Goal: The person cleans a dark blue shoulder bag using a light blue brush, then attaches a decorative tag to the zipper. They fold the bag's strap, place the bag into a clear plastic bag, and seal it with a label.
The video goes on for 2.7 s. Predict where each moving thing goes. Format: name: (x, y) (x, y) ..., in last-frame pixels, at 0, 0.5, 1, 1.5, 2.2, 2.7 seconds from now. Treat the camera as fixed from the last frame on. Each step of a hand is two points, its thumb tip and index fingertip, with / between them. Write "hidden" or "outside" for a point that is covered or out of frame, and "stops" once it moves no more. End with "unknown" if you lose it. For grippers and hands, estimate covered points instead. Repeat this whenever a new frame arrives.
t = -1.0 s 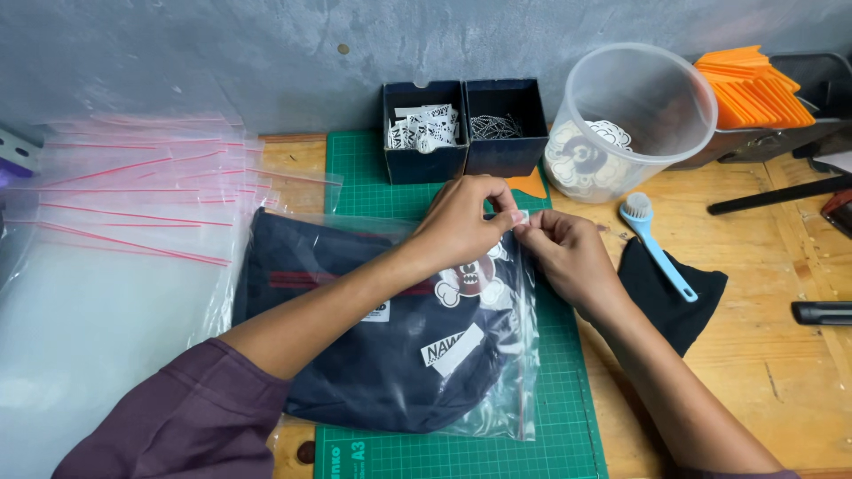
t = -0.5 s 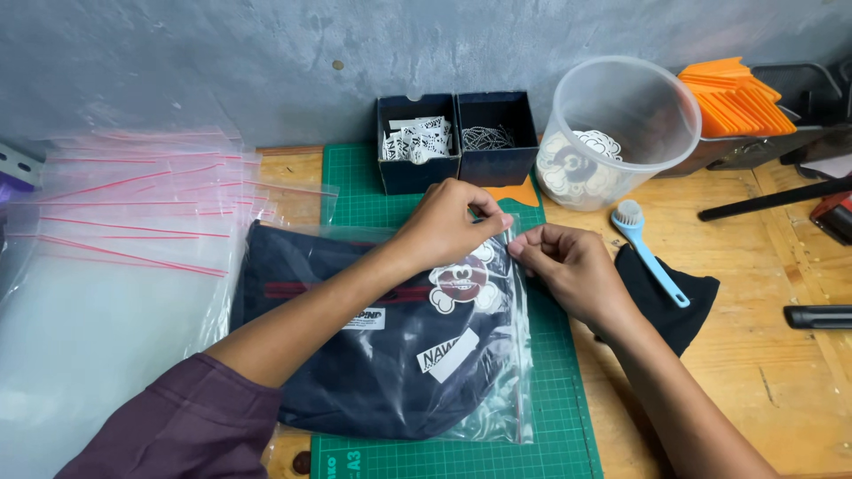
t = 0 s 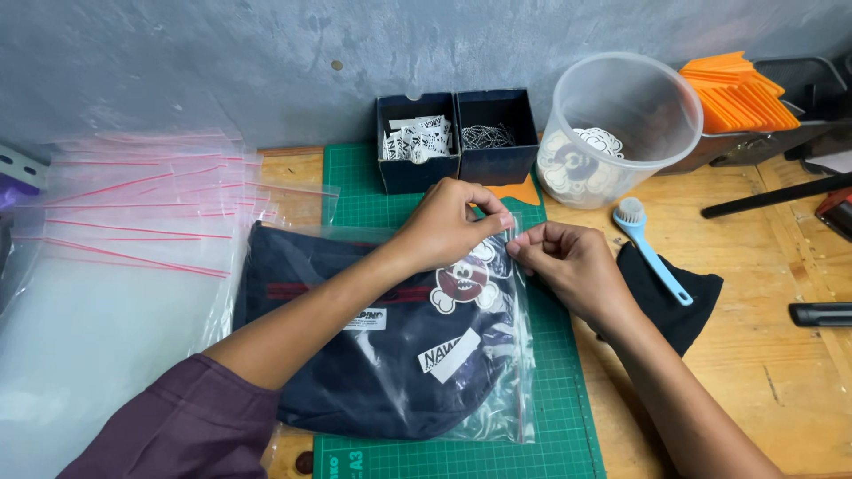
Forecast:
clear zip bag containing dark blue shoulder bag: (387, 333) (387, 336) (393, 332) (393, 323) (407, 316) (404, 333)
left hand: (499, 223)/(505, 224) (506, 229)/(512, 232) (506, 218)/(511, 222) (506, 208)/(511, 210) (518, 197)/(525, 202) (507, 239)/(493, 203)
right hand: (513, 247)/(516, 253) (516, 250)/(516, 260) (517, 236)/(516, 243) (523, 272)/(520, 273) (541, 353)/(539, 363) (577, 357)/(583, 395)

